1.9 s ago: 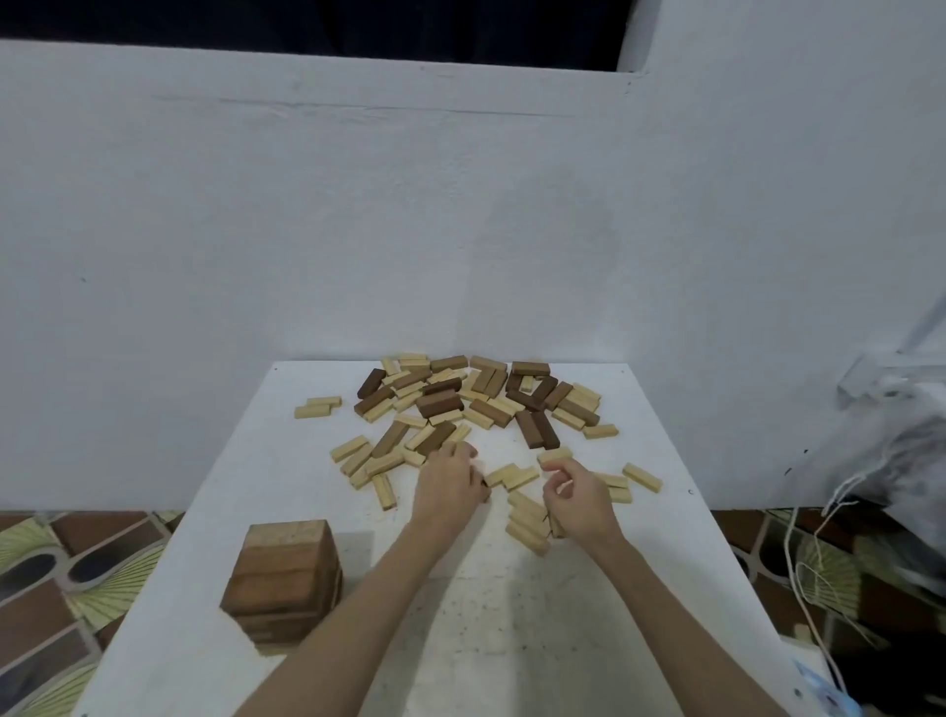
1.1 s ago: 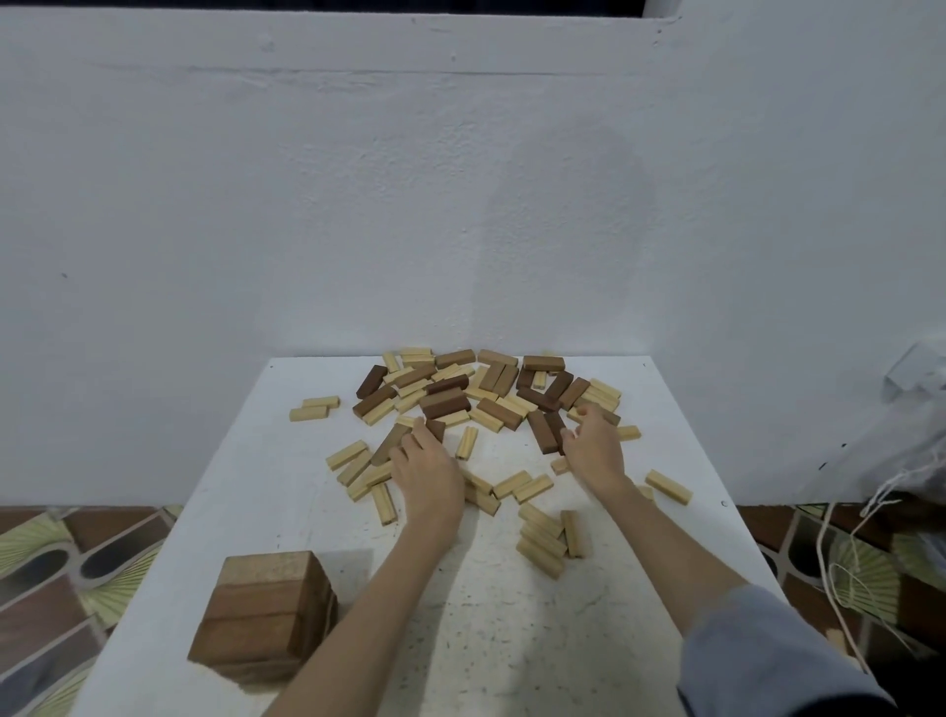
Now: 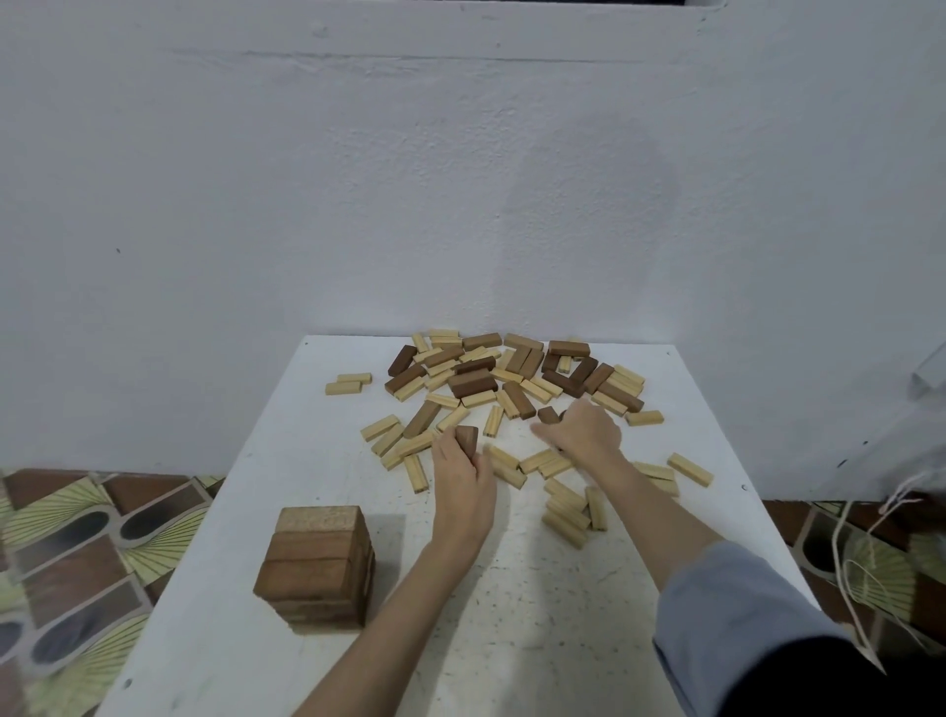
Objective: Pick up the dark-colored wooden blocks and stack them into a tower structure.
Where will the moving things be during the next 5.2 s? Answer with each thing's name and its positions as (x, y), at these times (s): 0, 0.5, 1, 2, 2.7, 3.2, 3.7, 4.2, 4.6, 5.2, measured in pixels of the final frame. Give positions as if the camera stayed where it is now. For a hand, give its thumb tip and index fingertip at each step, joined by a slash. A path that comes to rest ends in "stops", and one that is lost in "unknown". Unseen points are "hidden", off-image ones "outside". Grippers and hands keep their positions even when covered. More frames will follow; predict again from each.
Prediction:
dark brown wooden block: (466, 442) (473, 482) (476, 538) (486, 552) stops
reddish-brown wooden block: (550, 417) (523, 474) (502, 561) stops
very dark brown wooden block: (565, 417) hidden hidden (529, 563) (524, 558) stops
left hand: (478, 452)/(477, 448) (475, 494)/(465, 465) (481, 550)/(465, 512) (505, 586)/(486, 515) (496, 605)/(489, 511) (495, 603)/(486, 505) (493, 605)/(484, 496) stops
right hand: (540, 425)/(568, 432) (521, 491)/(535, 495) (486, 570)/(515, 580) (515, 557)/(526, 549) (522, 555)/(535, 528) (520, 555)/(532, 529) (513, 553)/(527, 501) (500, 617)/(500, 489) (494, 614)/(494, 489) (494, 609)/(498, 487)

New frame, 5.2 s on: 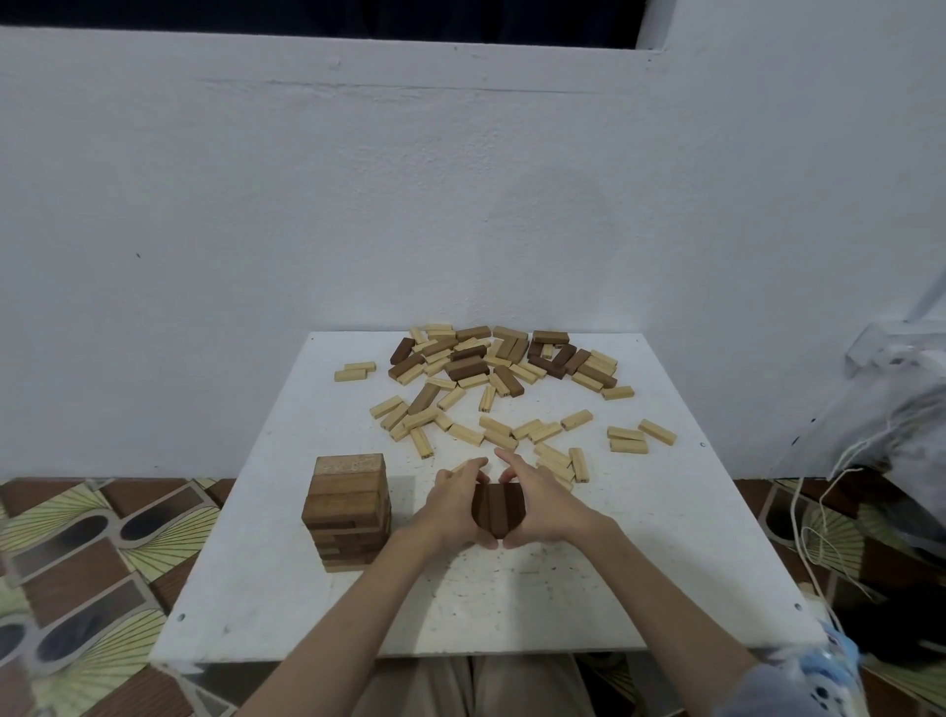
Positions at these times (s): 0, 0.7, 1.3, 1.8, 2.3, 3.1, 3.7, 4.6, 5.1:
dark brown wooden block: (480, 509) (479, 509) (480, 509) (486, 504) (502, 464) (419, 441) (323, 463) (317, 480) (315, 482)
reddish-brown wooden block: (498, 509) (497, 509) (497, 509) (504, 504) (523, 466) (443, 441) (348, 463) (339, 479) (337, 481)
very dark brown wooden block: (516, 507) (515, 507) (515, 507) (522, 503) (542, 465) (467, 441) (373, 461) (362, 476) (358, 481)
left hand: (500, 545)/(485, 457) (499, 543)/(484, 457) (500, 543)/(483, 455) (510, 538)/(488, 450) (524, 501)/(506, 407) (439, 479)/(434, 371) (345, 500)/(339, 392) (336, 516)/(333, 413) (235, 424)/(282, 404)
right hand: (496, 544)/(495, 447) (495, 543)/(495, 448) (500, 544)/(498, 448) (506, 538)/(505, 445) (521, 502)/(524, 396) (439, 482)/(447, 354) (344, 503)/(351, 376) (331, 519)/(340, 397) (350, 432)/(386, 379)

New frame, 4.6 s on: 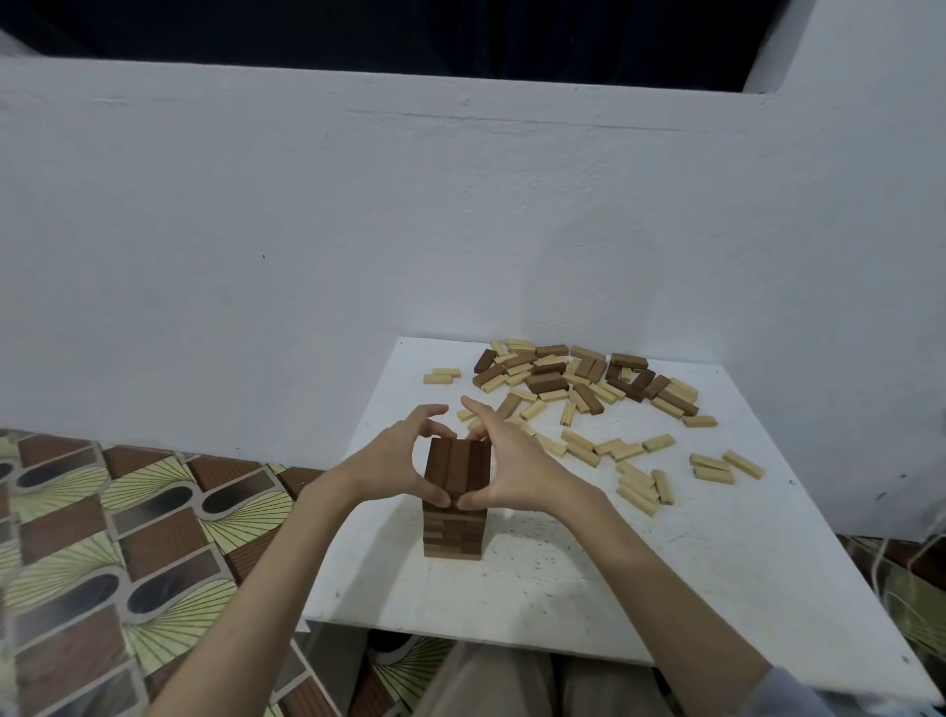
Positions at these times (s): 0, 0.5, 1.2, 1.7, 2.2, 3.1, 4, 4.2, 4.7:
left hand: (451, 502)/(448, 408) (381, 406)/(408, 395) (406, 461)/(436, 438) (413, 466)/(438, 438) (407, 447)/(411, 423) (450, 512)/(439, 397) (451, 516)/(441, 394) (441, 516)/(434, 396) (449, 508)/(439, 397)
right hand: (450, 503)/(460, 393) (486, 423)/(507, 381) (455, 531)/(496, 448) (454, 534)/(495, 446) (465, 530)/(509, 432) (441, 517)/(450, 385) (449, 517)/(454, 384) (465, 519)/(467, 383) (464, 514)/(464, 386)

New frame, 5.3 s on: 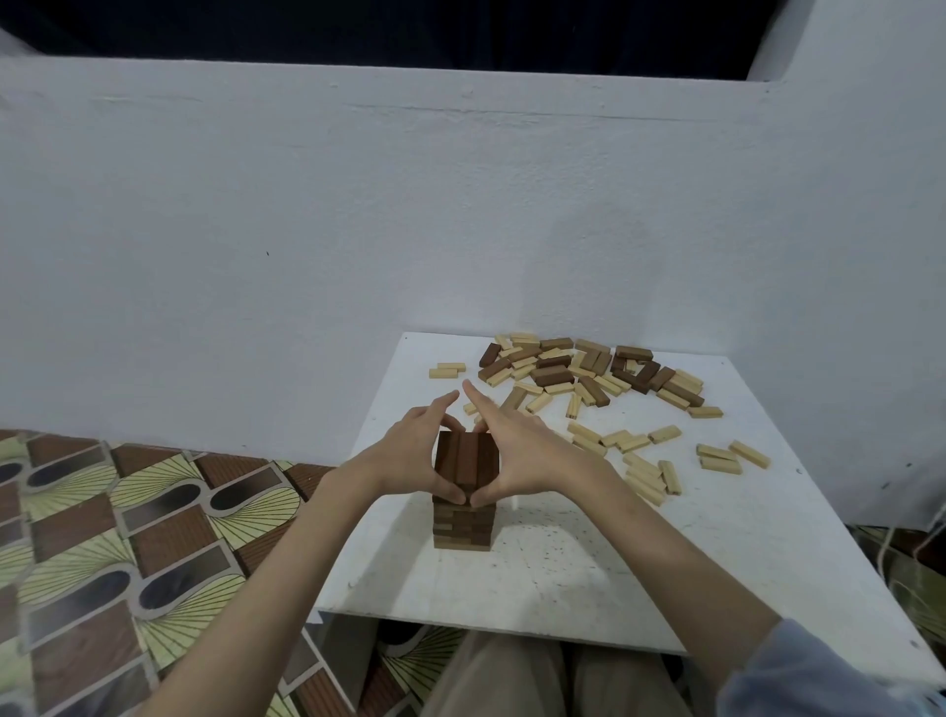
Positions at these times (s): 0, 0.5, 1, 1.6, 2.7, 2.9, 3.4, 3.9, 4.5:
medium brown wooden block: (513, 399) (513, 399) (513, 399) (513, 399) (513, 399) (510, 400) (494, 381) (456, 391) (460, 385)
brown wooden block: (594, 390) (594, 390) (594, 390) (594, 390) (594, 390) (592, 393) (595, 395) (593, 346) (553, 400)
left hand: (471, 495)/(459, 390) (469, 500)/(461, 390) (471, 504)/(465, 392) (455, 394)/(449, 378) (526, 398)/(520, 401) (516, 403)/(506, 399) (491, 375)/(477, 363) (448, 389)/(458, 371) (452, 380)/(466, 364)
right hand: (462, 504)/(463, 378) (461, 502)/(462, 378) (461, 504)/(462, 380) (506, 420)/(510, 374) (593, 398)/(588, 390) (601, 390)/(603, 380) (592, 402)/(601, 394) (577, 346)/(584, 340) (565, 396)/(553, 369)

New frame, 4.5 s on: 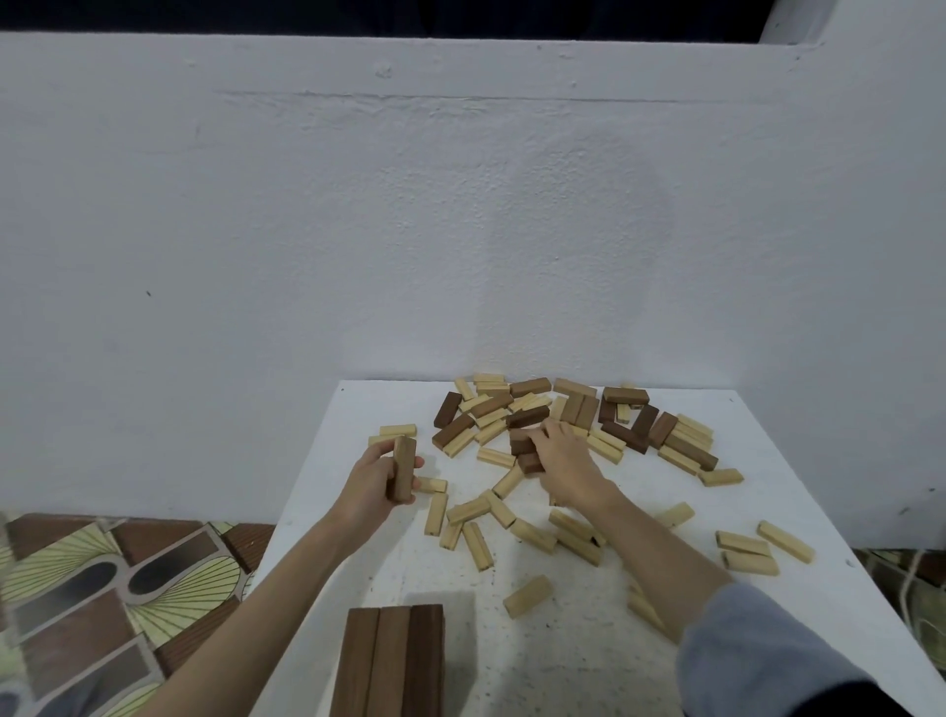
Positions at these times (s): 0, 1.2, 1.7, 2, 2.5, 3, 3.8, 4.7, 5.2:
medium brown wooden block: (404, 469) (475, 417) (578, 560) (574, 652) (576, 694) (579, 697) (598, 707) (585, 697) (593, 694)
brown wooden block: (529, 463) (612, 468) (679, 553) (634, 625) (610, 644) (652, 619) (657, 685) (601, 653) (592, 642)
brown wooden block: (526, 445) (578, 477) (640, 573) (623, 699) (609, 708) outside (628, 715) (594, 676) (592, 666)
dark reddish wooden block: (526, 433) (543, 466) stops
left hand: (389, 471)/(408, 443) (474, 419)/(490, 361) (594, 563)/(592, 506) (590, 656)/(583, 601) (584, 675)/(570, 625) outside/(584, 637) outside/(599, 641) outside/(555, 635) (572, 713)/(544, 640)
right hand: (544, 463)/(527, 426) (575, 478)/(567, 475) (636, 577)/(636, 527) (623, 657)/(605, 632) (604, 671)/(605, 680) (631, 627)/(643, 642) outside/(659, 661) outside/(597, 588) (652, 672)/(647, 603)

